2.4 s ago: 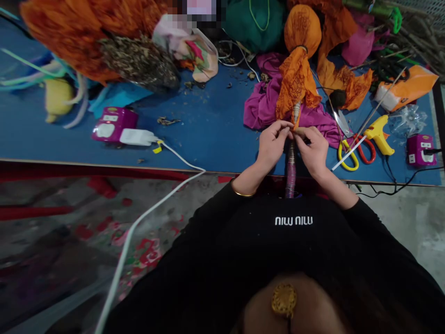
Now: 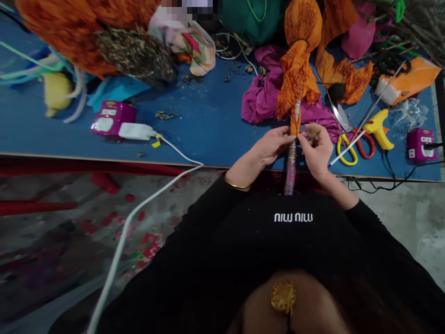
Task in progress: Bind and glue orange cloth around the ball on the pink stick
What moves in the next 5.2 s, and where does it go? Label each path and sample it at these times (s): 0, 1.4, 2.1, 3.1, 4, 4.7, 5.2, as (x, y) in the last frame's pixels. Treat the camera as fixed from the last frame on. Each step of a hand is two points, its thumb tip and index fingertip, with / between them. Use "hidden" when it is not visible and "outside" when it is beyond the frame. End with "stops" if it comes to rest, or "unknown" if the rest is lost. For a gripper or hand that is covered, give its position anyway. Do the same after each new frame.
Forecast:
yellow hot glue gun: (378, 125) (404, 108) (323, 139) (324, 144) (323, 138) (329, 140) (320, 142)
right hand: (300, 134)/(306, 127) (384, 123)/(386, 123) (315, 144)/(324, 148) (315, 150)/(323, 152) (314, 145)/(318, 147) (318, 147)/(323, 150) (312, 148)/(321, 152)

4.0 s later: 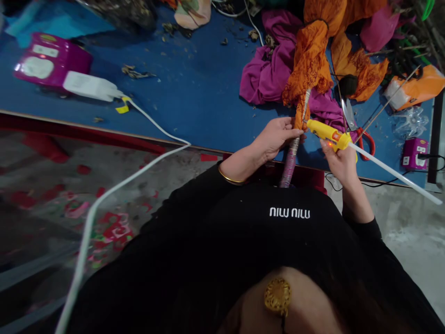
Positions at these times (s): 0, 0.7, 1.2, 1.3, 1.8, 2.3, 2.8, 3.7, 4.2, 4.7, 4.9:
yellow hot glue gun: (330, 135) (336, 138) (326, 138) (326, 138) (327, 143) (327, 145) (327, 135) (325, 136) (326, 145) (341, 128) (380, 129)
left hand: (304, 134)/(305, 125) (303, 135)/(304, 125) (302, 136)/(306, 126) (302, 133)/(306, 127) (300, 134)/(308, 127) (301, 135)/(308, 127) (301, 134)/(304, 132) stops
right hand: (319, 140)/(320, 143) (323, 143)/(326, 147) (317, 143)/(323, 148) (317, 143)/(324, 149) (318, 148)/(326, 154) (318, 149)/(326, 155) (318, 140)/(325, 145) (316, 141)/(324, 145) (318, 151)/(326, 155) (330, 132)/(335, 136) (363, 136)/(371, 133)

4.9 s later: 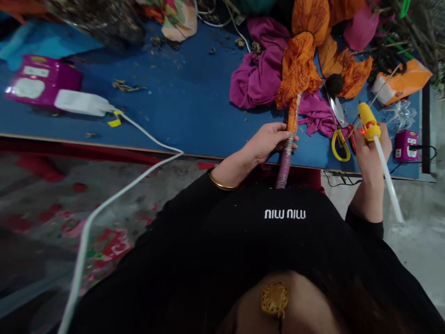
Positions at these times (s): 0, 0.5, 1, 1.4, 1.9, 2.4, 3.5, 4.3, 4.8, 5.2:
pink stick with orange cloth-wrapped ball: (298, 81) (298, 82) (297, 80) (297, 78) (297, 81) (299, 81) (299, 81) (308, 73) stops
left hand: (290, 135)/(294, 133) (290, 135)/(294, 133) (292, 133)/(295, 131) (292, 132)/(294, 130) (292, 133)/(289, 126) (293, 135)/(290, 127) (298, 122)/(288, 127) (299, 133)/(295, 136) (295, 138)/(283, 150) (309, 119)/(307, 123)
right hand: (354, 131)/(362, 128) (369, 136)/(374, 126) (300, 125)/(295, 127) (300, 124)/(303, 124) (303, 127)/(307, 127) (297, 126)/(296, 126) (299, 147)/(286, 135) (293, 115)/(289, 120) (290, 130)/(291, 129) (287, 134)/(288, 136)

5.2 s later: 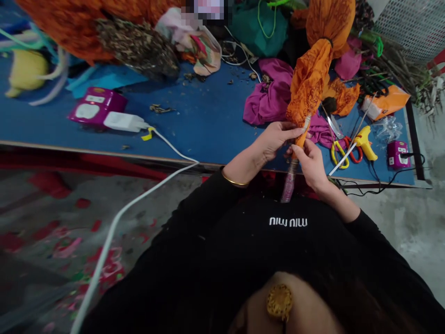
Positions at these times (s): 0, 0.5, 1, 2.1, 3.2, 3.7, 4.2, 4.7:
pink stick with orange cloth-wrapped ball: (308, 98) (303, 91) (302, 100) (310, 85) (318, 49) (311, 57) (312, 64) (314, 66)
left hand: (309, 131)/(308, 135) (309, 124)/(304, 127) (308, 128)/(303, 131) (302, 120)/(296, 116) (288, 90)/(264, 53) (270, 51)/(271, 59) (299, 121)/(302, 115) (303, 135)/(302, 137)
right hand: (291, 144)/(292, 146) (298, 136)/(291, 144) (287, 142)/(290, 150) (291, 132)/(289, 143) (293, 119)/(290, 126) (292, 123)/(287, 129) (304, 125)/(290, 139) (309, 114)/(301, 135)

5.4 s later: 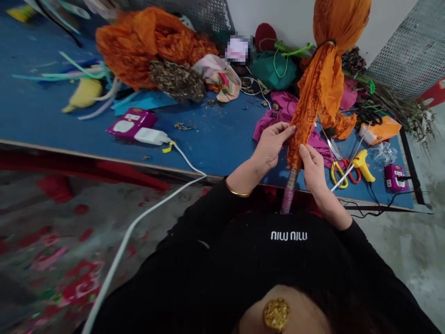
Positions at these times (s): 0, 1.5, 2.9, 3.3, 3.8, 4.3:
pink stick with orange cloth-wrapped ball: (312, 98) (298, 101) (301, 111) (305, 108) (318, 108) (307, 109)
left hand: (304, 127)/(293, 133) (295, 128)/(293, 135) (297, 129)/(297, 133) (297, 131)/(296, 141) (308, 138)/(308, 138) (302, 142)/(299, 137)
right hand: (298, 143)/(296, 155) (295, 146)/(297, 152) (299, 132)/(293, 142) (295, 128)/(298, 143) (297, 128)/(301, 141) (340, 151)/(338, 147)

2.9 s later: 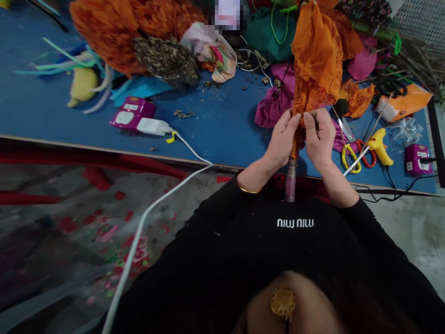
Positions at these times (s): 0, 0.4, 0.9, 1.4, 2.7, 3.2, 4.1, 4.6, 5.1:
pink stick with orange cloth-wrapped ball: (308, 83) (313, 78) (329, 77) (315, 80) (326, 79) (326, 74) (328, 76) stops
yellow hot glue gun: (378, 144) (378, 144) (378, 144) (378, 144) hidden (352, 135) (351, 133) (349, 144) (351, 139)
left hand: (303, 106)/(304, 112) (303, 109)/(303, 122) (317, 117)/(317, 118) (309, 122)/(306, 116) (322, 125)/(317, 129) (320, 125)/(318, 127) (323, 126)/(318, 128) (325, 129)/(320, 127) (330, 130)/(321, 127)
right hand: (306, 110)/(300, 123) (301, 105)/(305, 124) (303, 105)/(308, 122) (354, 132)/(352, 127) unknown

